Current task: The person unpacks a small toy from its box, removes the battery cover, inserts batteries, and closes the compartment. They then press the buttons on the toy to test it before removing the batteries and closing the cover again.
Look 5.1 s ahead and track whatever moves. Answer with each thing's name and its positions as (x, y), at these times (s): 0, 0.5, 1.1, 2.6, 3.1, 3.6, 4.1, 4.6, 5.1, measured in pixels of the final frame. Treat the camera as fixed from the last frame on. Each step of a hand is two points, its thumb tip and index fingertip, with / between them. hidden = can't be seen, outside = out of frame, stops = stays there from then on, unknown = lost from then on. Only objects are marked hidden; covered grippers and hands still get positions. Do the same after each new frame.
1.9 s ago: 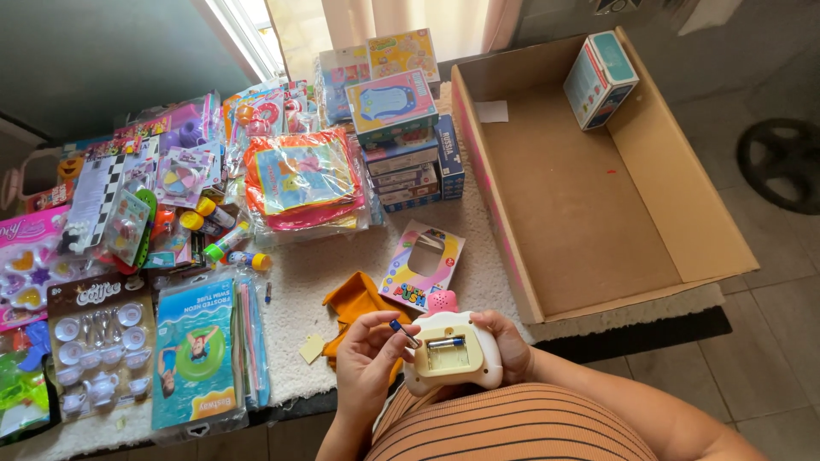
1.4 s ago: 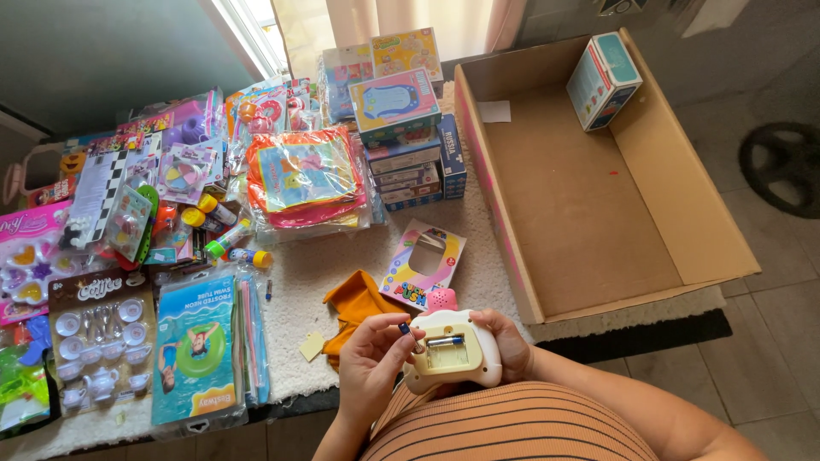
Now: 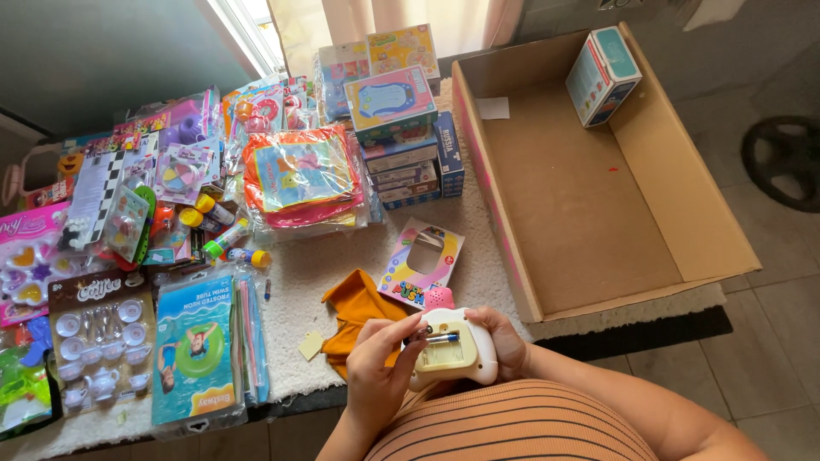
blue and silver battery: (420, 334) (415, 318) (435, 340) (436, 346) (441, 355) (450, 342) stops
blue and silver battery: (266, 289) (266, 289) (266, 289) (266, 289) (266, 289) (266, 289) (272, 283) (278, 278) (380, 288)
left hand: (422, 340)/(419, 316) (407, 331)/(409, 302) (431, 340)/(437, 335) (442, 354)/(450, 347) (441, 357)/(432, 311) (296, 307)/(285, 294) (278, 293)/(279, 281) (276, 291)/(277, 282) (384, 328)/(379, 319)
right hand: (466, 315)/(427, 329) (465, 314)/(426, 328) (461, 314)/(428, 332) (460, 320)/(430, 336) (464, 325)/(426, 334) (483, 281)/(421, 308) (490, 274)/(426, 316) (490, 274)/(423, 304) (489, 279)/(422, 308)

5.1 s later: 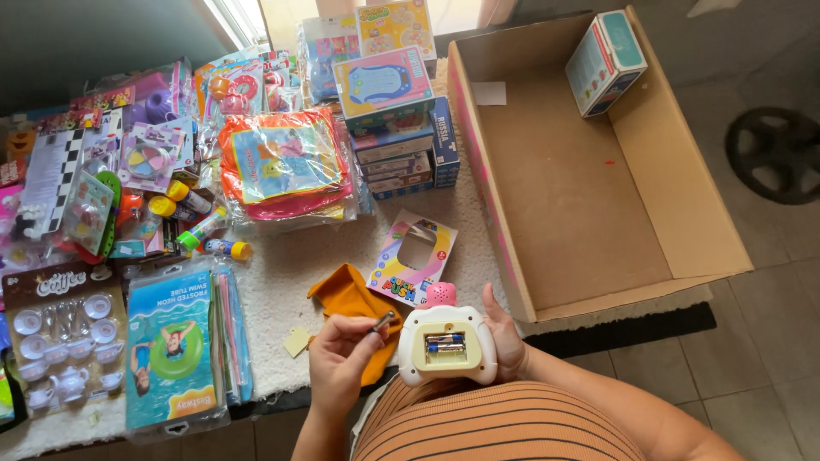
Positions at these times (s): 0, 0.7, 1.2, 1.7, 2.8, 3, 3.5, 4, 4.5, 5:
white pop-it game toy with teal bubbles and pink figure: (446, 343) (453, 344) (451, 343) (448, 339) (448, 340) (444, 343) (448, 345) (449, 346) (445, 339) (416, 306)
blue and silver battery: (382, 321) (483, 384) (487, 403) (473, 388) (464, 361) (459, 368) (468, 377) (470, 377) (458, 363) hidden
left hand: (378, 338)/(372, 328) (430, 367)/(430, 364) (426, 366)/(427, 357) (425, 363)/(428, 346) (412, 348)/(404, 304) (414, 363)/(399, 299) (433, 367)/(422, 308) (436, 367)/(423, 314) (393, 326)/(393, 297) (433, 329)/(393, 285)
right hand: (487, 284)/(416, 312) (492, 286)/(420, 315) (489, 286)/(418, 316) (484, 282)/(418, 319) (484, 281)/(415, 309) (478, 282)/(414, 324) (479, 285)/(415, 322) (480, 286)/(415, 326) (485, 281)/(414, 312) (480, 288)/(429, 269)

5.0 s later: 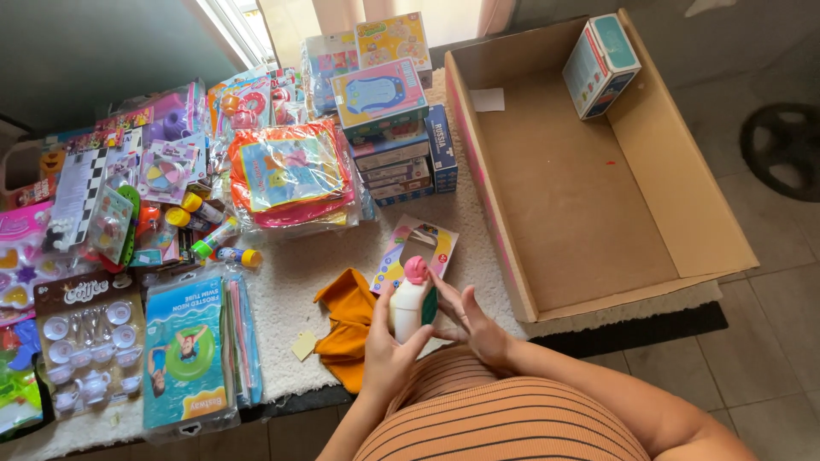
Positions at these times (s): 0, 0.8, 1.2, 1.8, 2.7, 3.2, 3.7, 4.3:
white pop-it game toy with teal bubbles and pink figure: (413, 305) (432, 335) (436, 346) (429, 348) (433, 349) stops
left hand: (429, 327)/(392, 285) (410, 348)/(414, 314) (415, 347)/(421, 324) (428, 338)/(419, 329) (420, 339)/(422, 327) (422, 345)/(420, 328) (420, 343)/(420, 328) (419, 329)/(417, 322)
right hand: (471, 285)/(425, 269) (440, 317)/(431, 305) (442, 330)/(432, 319) (443, 346)/(430, 320) (441, 337)/(431, 322) (443, 332)/(433, 323) (449, 318)/(438, 325) (451, 308)/(436, 320)

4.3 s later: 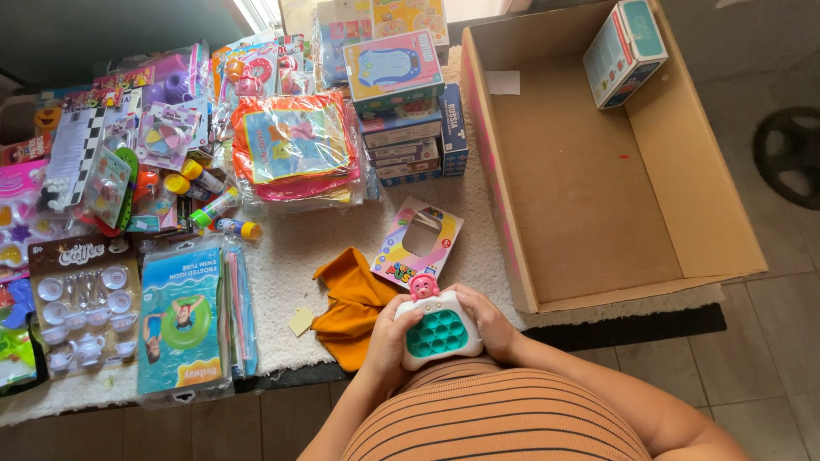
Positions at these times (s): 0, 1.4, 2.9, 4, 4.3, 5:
left hand: (421, 312)/(419, 305) (411, 299)/(425, 303) (438, 301)/(427, 292) (423, 298)/(427, 296) (424, 304)/(427, 296) (428, 319)/(422, 290)
right hand: (455, 293)/(439, 304) (459, 285)/(440, 296) (454, 286)/(438, 295) (468, 283)/(443, 304) (464, 286)/(440, 300) (446, 316)/(439, 292)

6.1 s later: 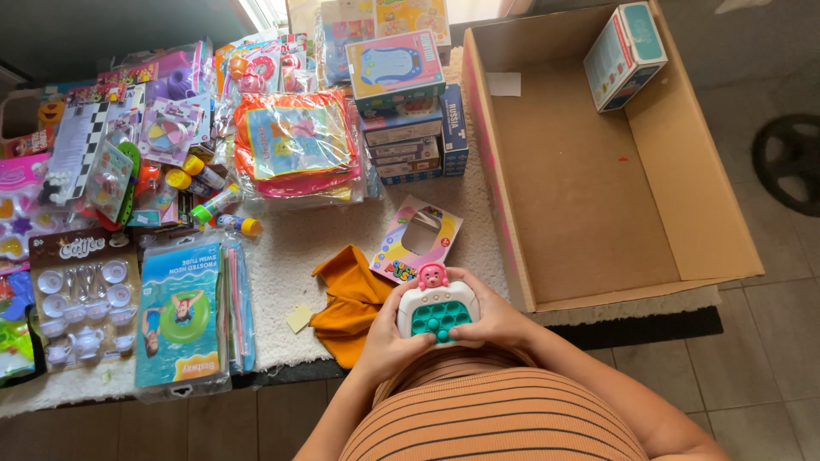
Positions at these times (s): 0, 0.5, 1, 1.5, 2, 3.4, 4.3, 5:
left hand: (439, 340)/(424, 279) (445, 333)/(423, 282) (451, 341)/(425, 283) (446, 344)/(425, 283) (444, 344)/(425, 283) (447, 343)/(428, 289) (408, 294)/(417, 284) (431, 319)/(427, 291)
right hand: (448, 342)/(439, 275) (445, 343)/(436, 276) (449, 300)/(443, 290) (462, 294)/(445, 290) (462, 299)/(444, 288) (453, 306)/(447, 296) (464, 280)/(447, 280) (456, 312)/(449, 272)

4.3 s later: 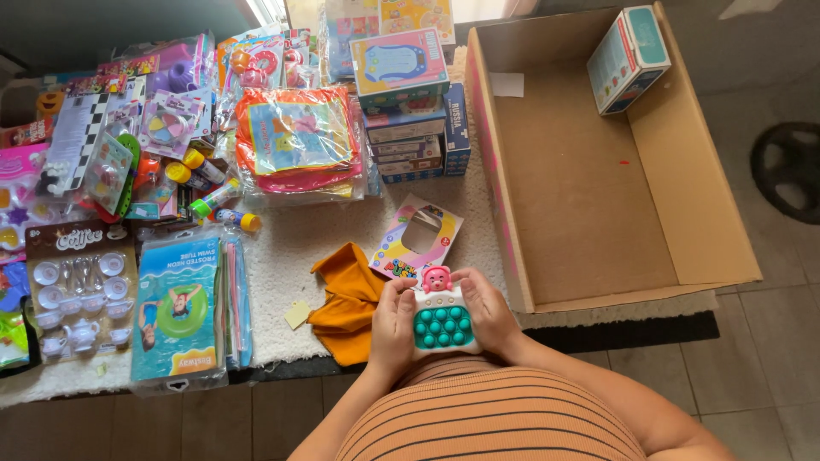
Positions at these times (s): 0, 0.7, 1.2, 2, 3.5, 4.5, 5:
left hand: (407, 292)/(416, 282) (431, 317)/(427, 289) (434, 308)/(423, 285) (438, 320)/(421, 279) (437, 305)/(421, 287) (416, 302)/(419, 285) (417, 306)/(417, 286)
right hand: (464, 279)/(447, 278) (455, 310)/(449, 270) (451, 326)/(445, 268) (444, 330)/(440, 273) (437, 348)/(436, 284) stops

